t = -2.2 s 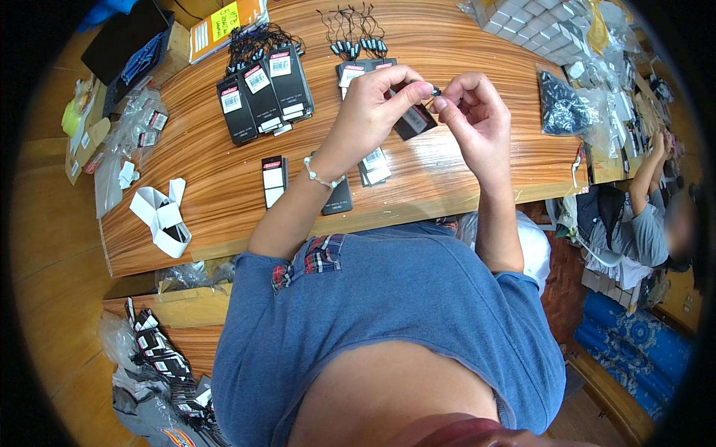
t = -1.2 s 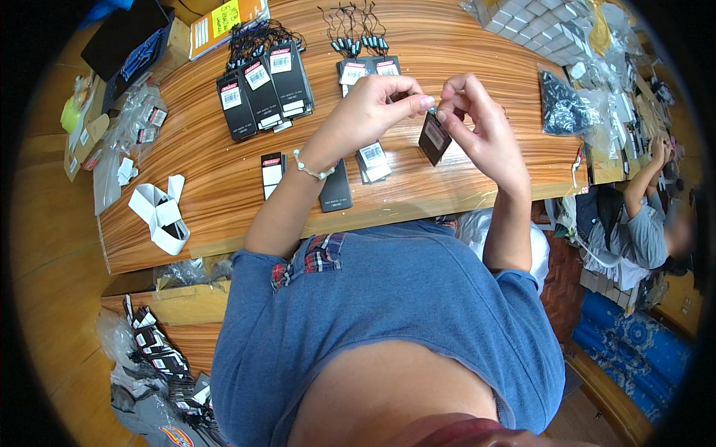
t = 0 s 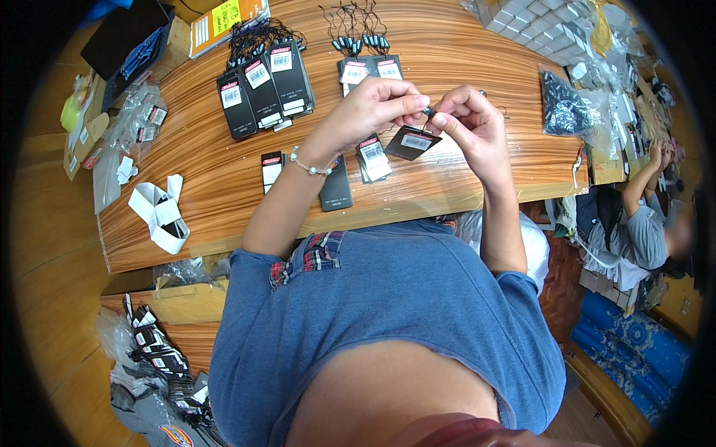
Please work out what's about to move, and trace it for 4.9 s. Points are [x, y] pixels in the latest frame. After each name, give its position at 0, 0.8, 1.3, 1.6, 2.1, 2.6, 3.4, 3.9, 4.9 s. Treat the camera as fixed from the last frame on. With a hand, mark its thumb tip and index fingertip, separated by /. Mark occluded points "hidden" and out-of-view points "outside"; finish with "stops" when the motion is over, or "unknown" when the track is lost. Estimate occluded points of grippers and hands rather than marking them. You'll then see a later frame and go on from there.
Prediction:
black hang tag set with string: [412, 143] [416, 137] [438, 134] [418, 132] [386, 94] [389, 83] stops
black logo hang tag: [335, 186] [335, 186] [335, 186] [335, 186] [335, 186] [335, 186] [335, 186] [324, 177] [370, 176]
left hand: [424, 100]/[425, 115] [435, 110]/[433, 124] [434, 118]/[439, 94] [428, 115]/[427, 83] [392, 76]/[386, 58] [390, 73]/[378, 50] [329, 177]/[316, 138] [327, 167]/[319, 149] [374, 159]/[375, 144]
right hand: [435, 116]/[439, 113] [437, 117]/[441, 111] [462, 86]/[449, 95] [477, 78]/[462, 73] outside outside [382, 56]/[382, 58] [376, 153]/[375, 136] [393, 151]/[391, 138]

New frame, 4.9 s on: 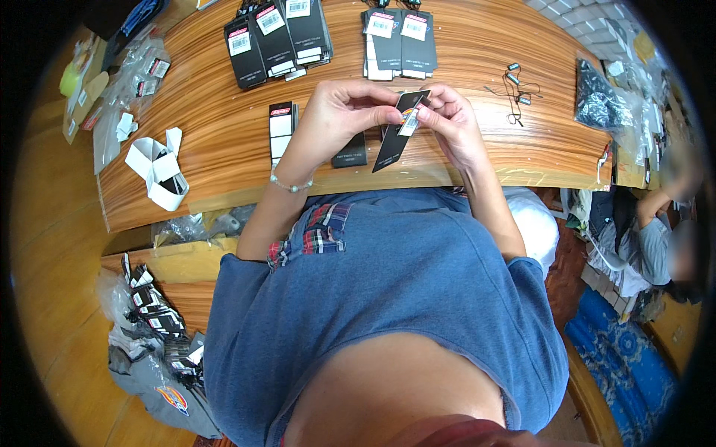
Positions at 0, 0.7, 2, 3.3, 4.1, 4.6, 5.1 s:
black logo hang tag: [398, 132] [424, 112] [474, 144] [459, 75] [456, 76] [458, 70] [463, 57]
small barcode tag: [409, 121] [412, 106] [477, 146] [458, 65] [456, 64] [458, 64] hidden
black string with plastic seal: [522, 101] [530, 115] [506, 111] [466, 100] [462, 96] [469, 86] [468, 83]
left hand: [397, 116]/[399, 100] [404, 100]/[408, 79] [480, 136]/[488, 134] [452, 58]/[459, 40] [455, 64]/[455, 47] [457, 67]/[457, 46] [456, 64]/[463, 51]
right hand: [418, 110]/[417, 97] [526, 98]/[523, 93] [547, 68]/[549, 61] [472, 63]/[479, 60] [470, 61]/[478, 54] stops

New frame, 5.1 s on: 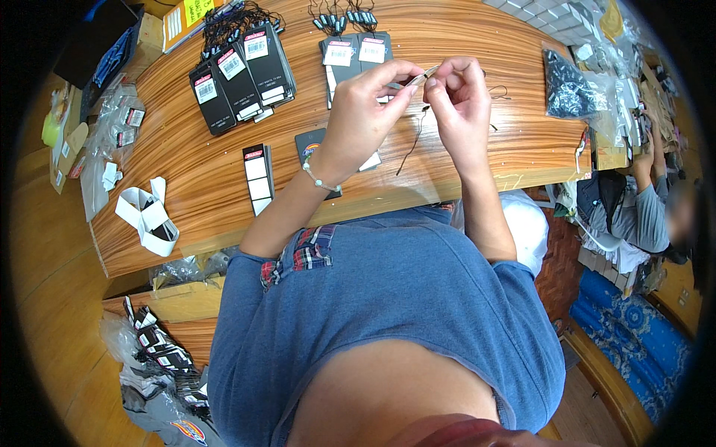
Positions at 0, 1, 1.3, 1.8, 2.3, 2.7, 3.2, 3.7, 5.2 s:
black logo hang tag: [416, 84] [400, 78] [401, 80] [378, 54] [410, 117] [436, 106] [439, 112] [409, 137] [430, 99]
long narrow white label tag: [257, 179] [257, 179] [257, 179] [257, 179] [257, 179] [257, 179] [257, 185] [372, 96] [408, 69]
black string with plastic seal: [425, 108] hidden hidden hidden [422, 98] [445, 107] [475, 93] [414, 122] [409, 95]
left hand: [413, 88]/[419, 73] [405, 81]/[405, 67] [396, 86]/[405, 73] [406, 102]/[421, 97] [406, 94]/[409, 71] [278, 139]/[278, 130] [254, 170]/[239, 147] [372, 76]/[363, 58] [395, 80]/[395, 72]
right hand: [430, 80]/[437, 71] [415, 78]/[422, 72] [413, 79]/[414, 61] [433, 75]/[424, 76] [517, 45]/[515, 25] [534, 81]/[531, 64] [521, 69]/[519, 57] [422, 83]/[430, 72] [517, 49]/[510, 44]

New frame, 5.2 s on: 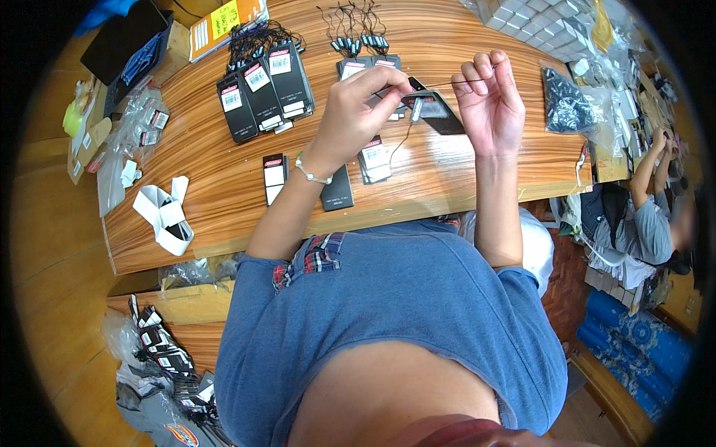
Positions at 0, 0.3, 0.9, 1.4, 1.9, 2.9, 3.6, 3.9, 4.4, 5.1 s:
black logo hang tag: [434, 112] [429, 120] [396, 108] [409, 117] [418, 158] [362, 91] [357, 82] stops
black logo hang tag: [337, 187] [337, 187] [337, 187] [337, 187] [337, 187] [337, 187] [337, 187] [337, 187] [337, 187] [323, 177]
small barcode tag: hidden [429, 111] hidden hidden [418, 147] [361, 73] [353, 70] stops
long narrow white label tag: [415, 86] [427, 84] hidden hidden [439, 182] hidden hidden hidden hidden hidden
black string with plastic seal: [416, 110] [424, 108] [416, 85] [422, 99] [423, 93] [376, 36] [353, 50] [353, 48] hidden hidden
left hand: [404, 96]/[404, 89] [427, 113]/[420, 86] [409, 82]/[409, 77] [415, 90]/[419, 89] [416, 85]/[420, 82] [364, 79]/[355, 55] [354, 98]/[340, 62] [319, 141]/[307, 111] [333, 180]/[319, 144] [320, 157]/[318, 139]
right hand: [508, 65]/[502, 61] [506, 59]/[500, 56] [439, 90]/[436, 73] [429, 104]/[435, 88] [421, 105]/[413, 104] outside outside/[342, 4] [339, 3]/[343, 7] [367, 101]/[366, 97] [383, 150]/[380, 137]

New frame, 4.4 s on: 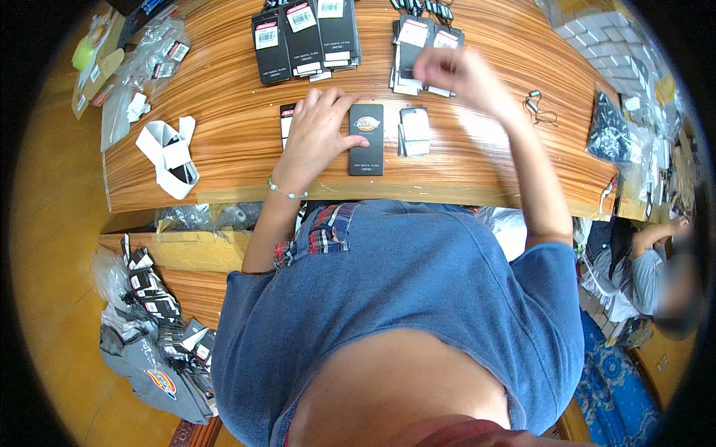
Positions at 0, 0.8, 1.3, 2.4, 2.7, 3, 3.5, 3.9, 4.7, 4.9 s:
black logo hang tag: [366, 140] [358, 136] [399, 131] [476, 176] [467, 173] [472, 99] [475, 99] [478, 92] [491, 108] [476, 125]
small barcode tag: [415, 125] [421, 125] [405, 119] [491, 175] [484, 172] [482, 96] [486, 95] [485, 101] [482, 113] [481, 116]
black string with plastic seal: [533, 106] [533, 106] [535, 108] [518, 138] [513, 137] [528, 134] [501, 120] [494, 123] [488, 118] [499, 118]
left hand: [366, 143]/[357, 101] [358, 115]/[359, 95] [397, 118]/[399, 95] [489, 165]/[495, 158] [482, 159]/[488, 152] [471, 94]/[478, 80] [478, 93]/[483, 83] [479, 100]/[484, 91] [479, 108]/[489, 98] [478, 107]/[485, 91]
right hand: [422, 69]/[421, 64] [426, 124]/[426, 110] [528, 109]/[530, 104] [560, 110]/[563, 103] [590, 111]/[595, 103] [543, 107]/[548, 97] [498, 101]/[511, 88] [496, 99]/[507, 87] [572, 97]/[564, 92] [597, 101]/[594, 93]

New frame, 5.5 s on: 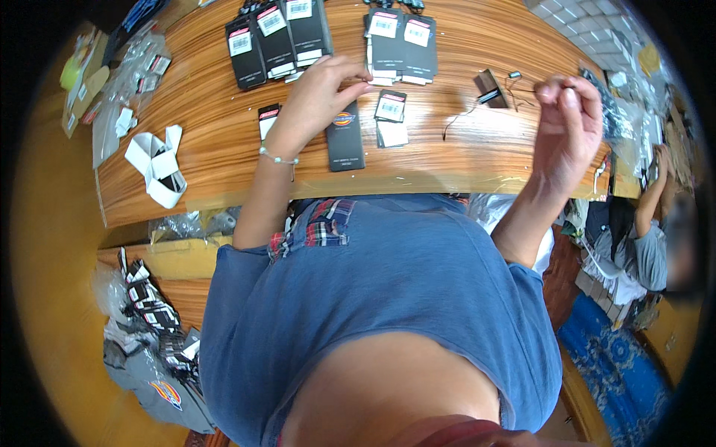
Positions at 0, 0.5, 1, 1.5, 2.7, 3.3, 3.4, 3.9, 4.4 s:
black logo hang tag: [490, 89] [491, 112] [491, 108] [469, 110] [469, 118] [493, 117] [488, 120] [465, 101] [472, 92]
long narrow white label tag: [268, 123] [270, 133] [272, 143] [417, 98] [423, 41] [450, 84] [454, 92] [473, 130] [474, 115]
black string with plastic seal: [488, 97] [518, 105] [511, 110] [482, 113] hidden [523, 85] [506, 79] [489, 100] [479, 73]
left hand: [371, 89]/[369, 78] [336, 132]/[328, 93] [273, 122]/[267, 101] [425, 80]/[419, 66] [480, 102]/[495, 96] [471, 89]/[481, 79] [474, 90]/[478, 78] [479, 85]/[476, 71] [478, 80]/[473, 72]
right hand: [569, 98]/[569, 80] [572, 98]/[570, 81] [565, 96]/[562, 79] [505, 104]/[518, 85] [508, 92]/[501, 79] [576, 90]/[571, 81] [568, 85]/[563, 75] [581, 91]/[577, 81] [581, 97]/[576, 84]

